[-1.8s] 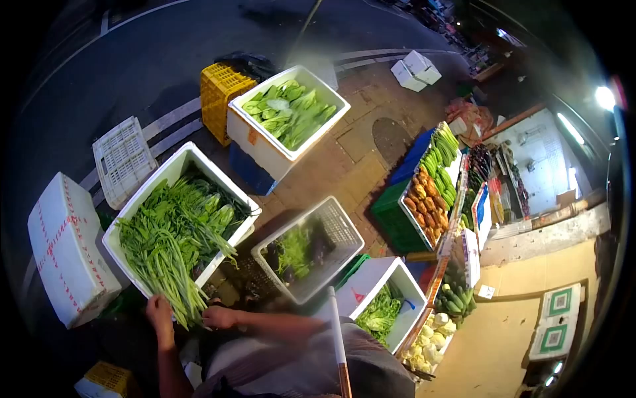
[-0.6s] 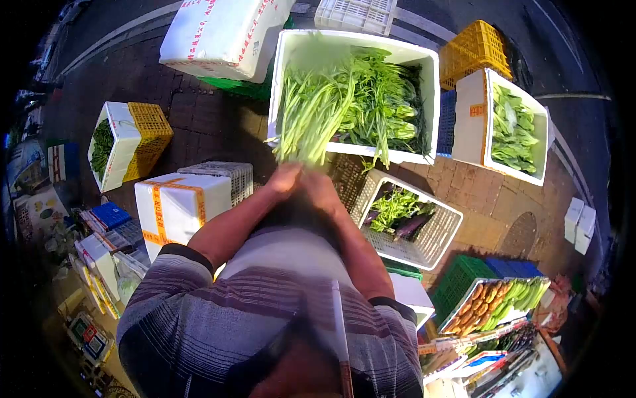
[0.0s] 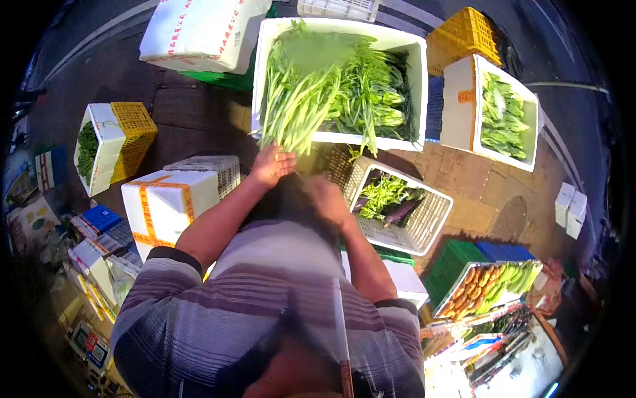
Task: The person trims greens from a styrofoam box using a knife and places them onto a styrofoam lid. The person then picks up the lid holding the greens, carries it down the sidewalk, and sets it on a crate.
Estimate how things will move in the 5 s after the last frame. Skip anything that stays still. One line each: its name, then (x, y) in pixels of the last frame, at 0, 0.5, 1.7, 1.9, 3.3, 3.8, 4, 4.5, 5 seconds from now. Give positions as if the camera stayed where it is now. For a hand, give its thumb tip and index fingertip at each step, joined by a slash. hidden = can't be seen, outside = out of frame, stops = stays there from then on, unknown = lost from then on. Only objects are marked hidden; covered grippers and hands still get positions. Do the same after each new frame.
small handful of long-stemmed greens: hidden hidden (338, 134) (334, 143) (334, 109) (329, 120) (333, 123) (323, 109) (310, 78)
left hand: (274, 144)/(283, 148) (279, 163)/(280, 162) (345, 131)/(345, 140) (342, 132)/(344, 143) (337, 103)/(341, 110) (331, 117)/(333, 119) (333, 122)/(333, 123) (327, 103)/(326, 106) (305, 70)/(311, 74)
right hand: (310, 189)/(314, 188) (391, 186)/(393, 185) (358, 211)/(356, 213) (376, 215)/(395, 214) (381, 158)/(373, 159) (368, 157)/(361, 158) (335, 162)/(336, 160) (362, 123)/(366, 117) (352, 113)/(357, 113)

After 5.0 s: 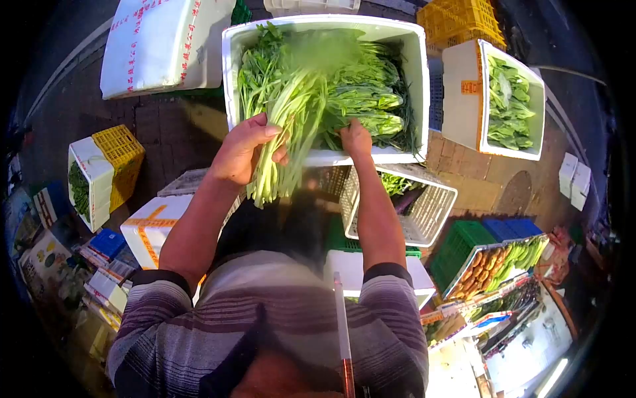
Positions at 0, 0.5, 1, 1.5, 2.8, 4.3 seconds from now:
small handful of long-stemmed greens: (283, 134) (309, 160) (355, 208) (358, 245) (329, 200) (330, 185)
left hand: (274, 129)/(285, 123) (306, 159)/(317, 150) (357, 205)/(374, 202) (362, 234)/(374, 244) (339, 197)/(337, 194) (329, 211)/(324, 208)
right hand: (344, 129)/(350, 126) (403, 192)/(400, 189) (389, 223)/(391, 209) (377, 272)/(361, 256) (390, 230)/(397, 230) (352, 218)/(353, 209)

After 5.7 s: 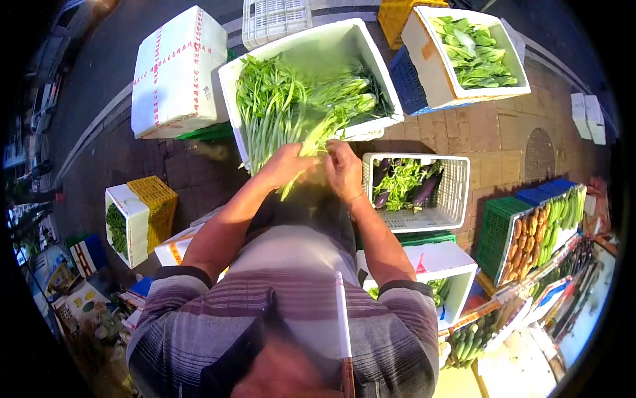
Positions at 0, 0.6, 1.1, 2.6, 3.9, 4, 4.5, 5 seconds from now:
small handful of long-stemmed greens: (318, 137) (326, 137) (327, 141) (316, 143) (321, 150) (321, 159) (285, 126) (276, 125)
left hand: (313, 162)/(311, 163) (319, 162)/(312, 164) (321, 165)/(314, 165) (316, 152)/(314, 150) (319, 171)/(316, 172) (325, 179)/(319, 180) (290, 144)/(287, 145) (269, 135)/(266, 135)
right hand: (327, 155)/(330, 150) (329, 146)/(329, 148) (335, 143)/(331, 153) (319, 174)/(318, 173) (335, 170)/(330, 174) (341, 176)/(334, 180) (404, 206)/(416, 200) (323, 175)/(329, 171)

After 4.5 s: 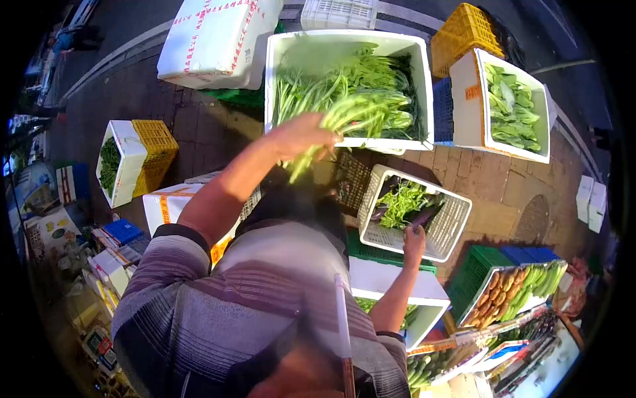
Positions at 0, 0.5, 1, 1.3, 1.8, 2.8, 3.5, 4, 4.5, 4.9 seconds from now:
large bunch of long-stemmed greens: (301, 98) (301, 98) (302, 101) (299, 104) (303, 97) (362, 97) (371, 112) stops
small handful of long-stemmed greens: (338, 121) (312, 112) hidden hidden hidden hidden hidden hidden hidden hidden
left hand: (337, 141)/(332, 141) (303, 120)/(298, 118) (295, 127)/(289, 120) (283, 111)/(276, 106) (298, 103)/(295, 112) (326, 119)/(320, 110) (301, 107)/(299, 107) (365, 168)/(363, 165) (353, 127)/(351, 121) (323, 95)/(323, 91)
right hand: (408, 229)/(419, 227) (345, 177)/(351, 174) (330, 126)/(339, 123) (327, 109)/(341, 115) (304, 107)/(325, 114) (372, 109)/(384, 103) (332, 127)/(339, 125) (391, 197)/(399, 194) (342, 182)/(345, 178) (340, 115)/(338, 120)

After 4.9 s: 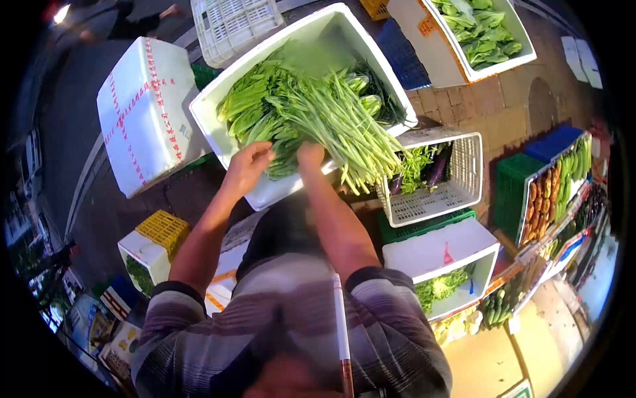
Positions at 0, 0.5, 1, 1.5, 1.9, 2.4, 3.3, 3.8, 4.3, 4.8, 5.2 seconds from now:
large bunch of long-stemmed greens: (336, 119) (336, 119) (344, 131) (339, 132) (335, 132) (353, 175) (403, 228) (397, 220) (394, 219) (388, 243) (391, 243)
small knife with red and black handle: hidden hidden (298, 159) (281, 170) (324, 139) (387, 219) (445, 286) (446, 280) (458, 283) (475, 298) (489, 309)
left hand: (271, 156)/(269, 147) (285, 148)/(285, 137) (335, 149)/(376, 113) (345, 148)/(377, 114) (353, 149)/(363, 132) (411, 184)/(395, 176) (443, 254)/(435, 241) (434, 235)/(426, 231) (432, 243)/(423, 235) (420, 273)/(413, 258) (421, 277)/(415, 257)
right hand: (305, 141)/(305, 144) (302, 138)/(302, 141) (310, 142)/(311, 143) (286, 157)/(289, 150) (334, 139)/(333, 136) (392, 190)/(387, 184) (443, 250)/(429, 248) (439, 249)/(430, 242) (461, 254)/(450, 239) (472, 272)/(472, 257) (471, 295)/(475, 277)

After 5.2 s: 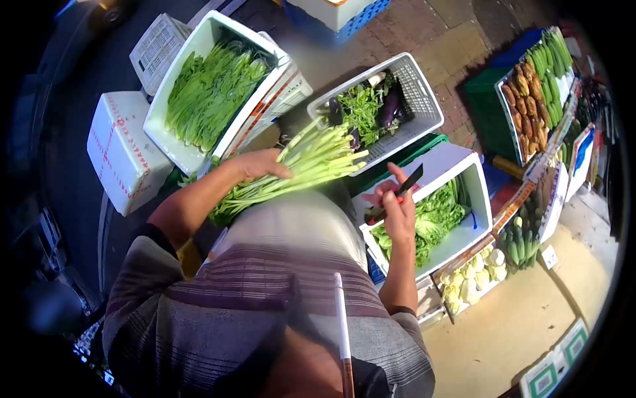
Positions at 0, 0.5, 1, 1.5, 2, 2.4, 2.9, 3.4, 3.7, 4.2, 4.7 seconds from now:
large bunch of long-stemmed greens: (293, 169) (290, 170) (299, 169) (303, 159) (313, 153) (311, 140) (307, 128) (309, 112) (315, 114) (305, 129) (306, 130)
small knife with red and black handle: (399, 194) (336, 185) (341, 182) (348, 190) (352, 168) (362, 168) (350, 131) (379, 139) (346, 161) (333, 142) (329, 141)
left hand: (290, 178)/(302, 167) (285, 185)/(297, 173) (295, 188)/(305, 171) (298, 170)/(309, 159) (310, 150)/(327, 151) (312, 133)/(326, 138) (308, 117)/(319, 134) (313, 105)/(322, 115) (319, 113)/(325, 117) (312, 130)/(313, 131) (311, 132)/(312, 131)
right hand: (386, 191)/(389, 169) (330, 187)/(335, 182) (336, 187)/(342, 187) (348, 193)/(349, 185) (349, 169)/(350, 153) (353, 169)/(356, 159) (340, 126)/(342, 126) (366, 132)/(370, 131) (339, 159)/(340, 156) (331, 144)/(334, 143) (327, 143)/(331, 144)

